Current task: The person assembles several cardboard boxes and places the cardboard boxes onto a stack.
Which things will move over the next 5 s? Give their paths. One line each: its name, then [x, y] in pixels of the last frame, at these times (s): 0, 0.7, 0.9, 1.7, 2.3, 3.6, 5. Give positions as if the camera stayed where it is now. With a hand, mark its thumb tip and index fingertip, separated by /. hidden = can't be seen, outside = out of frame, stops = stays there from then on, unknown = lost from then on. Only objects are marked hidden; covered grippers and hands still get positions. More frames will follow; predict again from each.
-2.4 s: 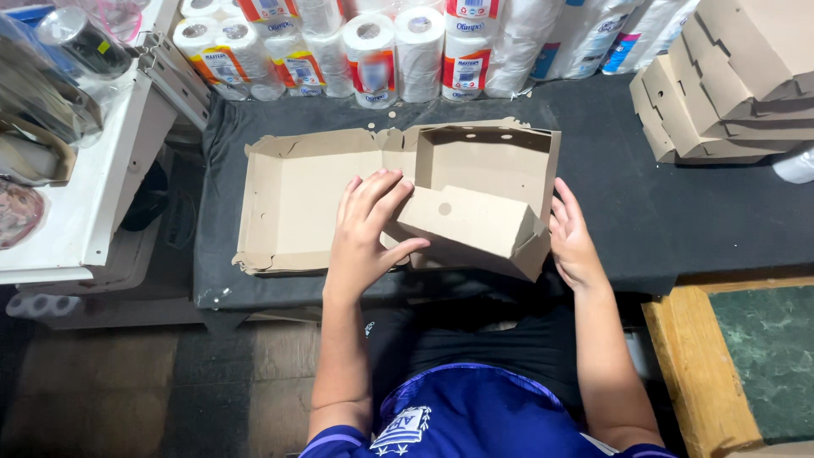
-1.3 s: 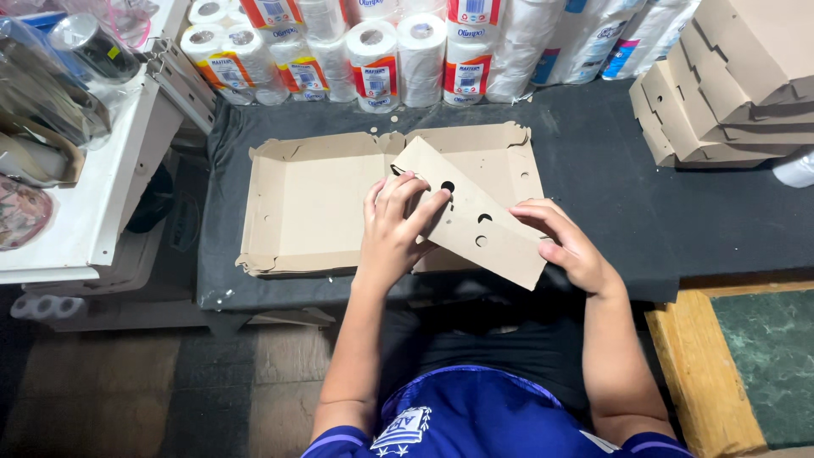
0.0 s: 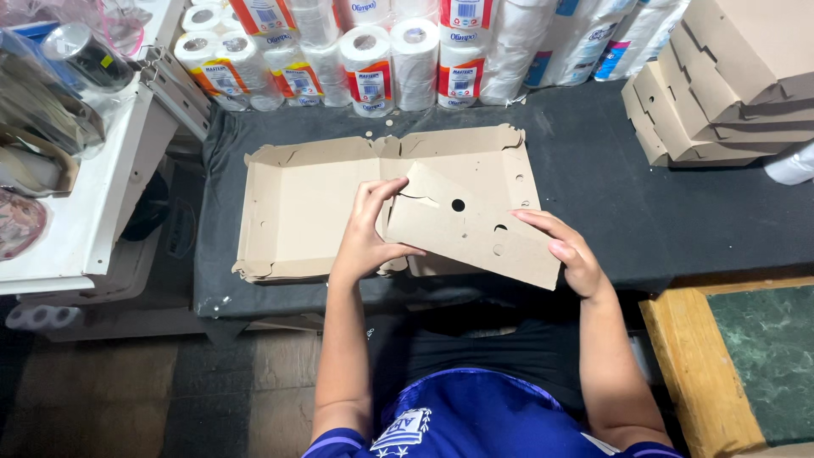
brown cardboard pizza box: [473, 226] [477, 228] [478, 228] [472, 238] [466, 237] [470, 212] [602, 152]
left hand: [429, 257]/[405, 177] [426, 250]/[409, 189] [430, 252]/[404, 178] [425, 252]/[409, 195] [420, 255]/[406, 187] [382, 225]/[379, 210] [566, 259]/[551, 225]
right hand: [551, 244]/[516, 214] [550, 244]/[517, 212] [551, 244]/[516, 214] [572, 233]/[518, 213] [514, 274]/[526, 217] [581, 241]/[585, 175] [572, 244]/[590, 237]

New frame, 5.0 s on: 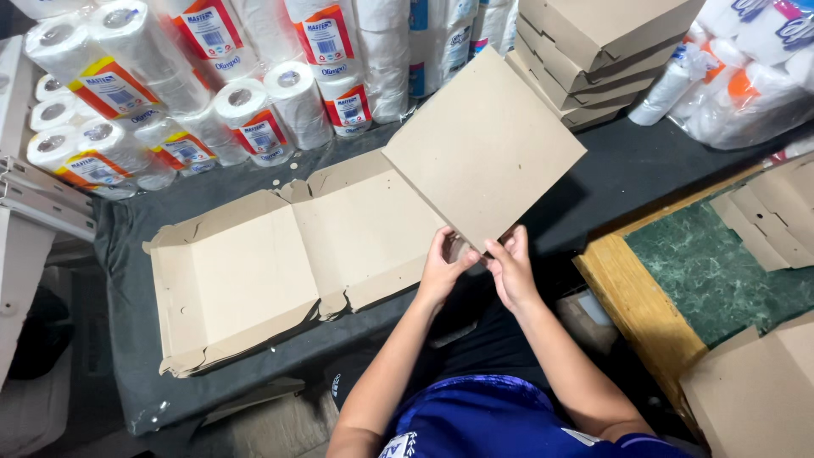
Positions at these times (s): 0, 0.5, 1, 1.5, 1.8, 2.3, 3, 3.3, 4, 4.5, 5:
brown cardboard pizza box: [483, 150] [600, 59] [647, 5] outside [605, 13] stops
brown cardboard pizza box: [303, 254] [303, 254] [310, 246] [317, 245] [327, 241] [332, 240] [316, 243] [319, 245] stops
left hand: [484, 255]/[464, 226] [469, 269]/[461, 239] [474, 261]/[466, 238] [482, 246]/[471, 220] [488, 231]/[472, 203] [457, 225]/[426, 193] [418, 264]/[388, 226] [358, 248]/[363, 227] [381, 239]/[374, 224] [407, 251]/[402, 240] [396, 251]/[399, 234]
right hand: [487, 239]/[500, 228] [586, 122]/[595, 134] [639, 31]/[640, 56] [632, 35]/[649, 28] [604, 55]/[630, 29] [462, 189]/[452, 158] [399, 254]/[383, 220] [393, 274]/[383, 238] [399, 269]/[399, 245] [402, 253]/[423, 242] [403, 253]/[421, 237]

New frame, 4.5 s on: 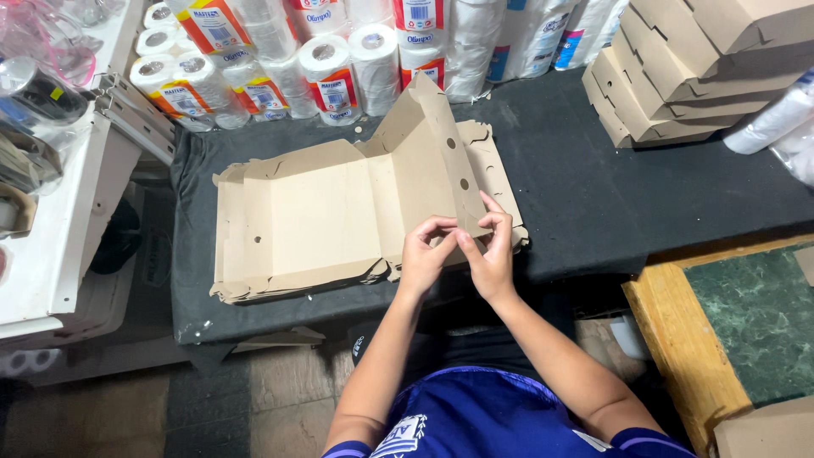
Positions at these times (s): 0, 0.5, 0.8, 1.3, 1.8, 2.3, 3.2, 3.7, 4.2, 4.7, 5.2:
brown cardboard pizza box: [379, 206] [381, 205] [379, 209] [370, 217] [381, 221] [375, 215] [383, 216] [383, 216] [388, 212] [398, 211] [413, 203]
left hand: [463, 232]/[460, 221] [455, 229]/[461, 213] [461, 240]/[441, 205] [428, 250]/[399, 227] [389, 302]/[355, 273] [360, 274]/[330, 246] [380, 256]/[354, 229] [398, 254]/[376, 221] [416, 245]/[370, 197] [432, 250]/[428, 239] [423, 246]/[398, 229]
right hand: [461, 233]/[483, 226] [462, 233]/[482, 222] [468, 235]/[467, 209] [495, 218]/[497, 199] [515, 173]/[509, 139] [490, 178]/[497, 166] [496, 184]/[507, 168] [501, 179]/[488, 190] [522, 169]/[511, 175] [555, 180]/[544, 183] [552, 189]/[552, 179]

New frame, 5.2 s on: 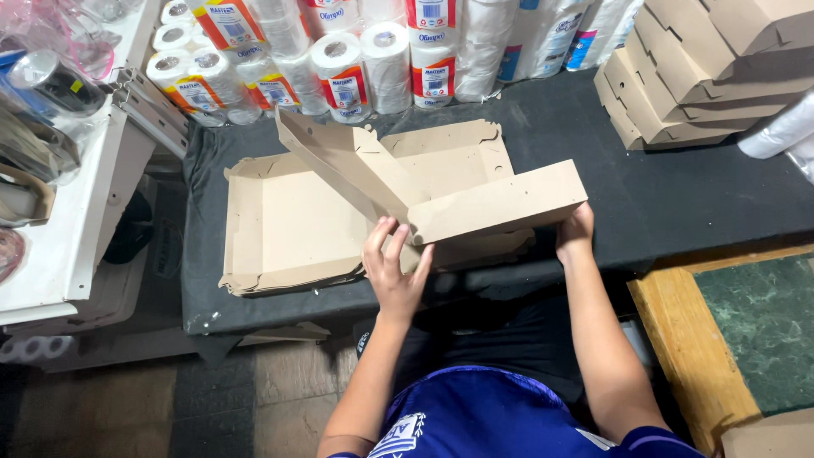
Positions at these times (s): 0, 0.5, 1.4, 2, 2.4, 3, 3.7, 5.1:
brown cardboard pizza box: [420, 201] [430, 191] [442, 196] [445, 196] [455, 197] [464, 196] [465, 202] [468, 224]
left hand: [429, 243]/[405, 225] [446, 236]/[435, 221] [466, 262]/[465, 240] [469, 252]/[469, 239] [497, 252]/[490, 244] [460, 255]/[458, 251] [374, 204]/[319, 160] [372, 259]/[359, 223]
right hand: [560, 191]/[560, 181] [592, 184]/[586, 181] [586, 193]/[590, 171] [591, 190]/[610, 170] [508, 213]/[511, 193] [473, 231]/[472, 201] [503, 258]/[478, 194] [491, 248]/[469, 209]

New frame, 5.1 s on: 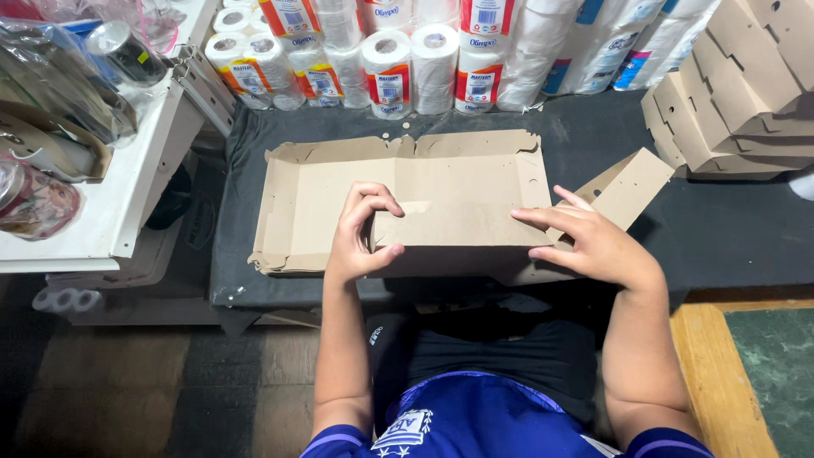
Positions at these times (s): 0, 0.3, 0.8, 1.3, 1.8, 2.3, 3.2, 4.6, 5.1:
brown cardboard pizza box: [509, 226] [509, 227] [509, 227] [509, 228] [509, 226] [510, 229] [537, 209] [428, 205] [439, 199]
left hand: [410, 249]/[400, 213] [412, 264]/[396, 217] [416, 264]/[400, 215] [414, 265]/[400, 217] [416, 256]/[393, 209] [417, 264]/[402, 222] [429, 244]/[419, 192] [425, 248]/[402, 191] [503, 229]/[487, 195]
right hand: [528, 254]/[511, 212] [526, 254]/[510, 212] [522, 252]/[506, 211] [522, 253]/[506, 213] [526, 253]/[512, 213] [527, 256]/[512, 217] [588, 230]/[585, 191] [486, 231]/[498, 217] [587, 207]/[590, 193]

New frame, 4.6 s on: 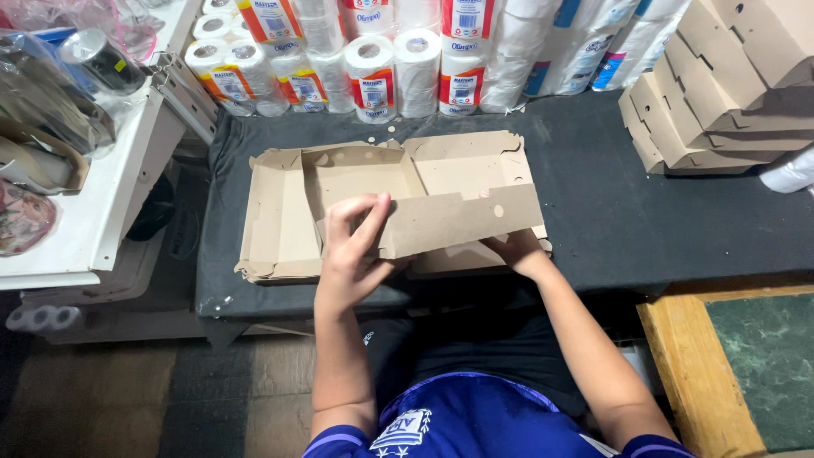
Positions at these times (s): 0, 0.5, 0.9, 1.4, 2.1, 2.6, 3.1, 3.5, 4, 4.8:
brown cardboard pizza box: [413, 210] [425, 203] [431, 204] [444, 206] [443, 203] [450, 201] [434, 197] [466, 176] [473, 149] [467, 188]
left hand: [411, 253]/[386, 198] [488, 231]/[471, 198] [528, 239]/[543, 197] [547, 256]/[568, 200] [547, 262]/[564, 213] [553, 258]/[572, 210] [517, 229]/[532, 177] [468, 204]/[443, 158] [408, 177]/[367, 151] [431, 227]/[403, 202]
right hand: [473, 234]/[483, 220] [568, 207]/[571, 193] [583, 230]/[585, 188] [587, 232]/[613, 202] [596, 222]/[595, 222] [601, 219]/[606, 207] [631, 211]/[622, 187] [597, 207]/[611, 181] [534, 214]/[546, 191] [531, 222]/[551, 203]

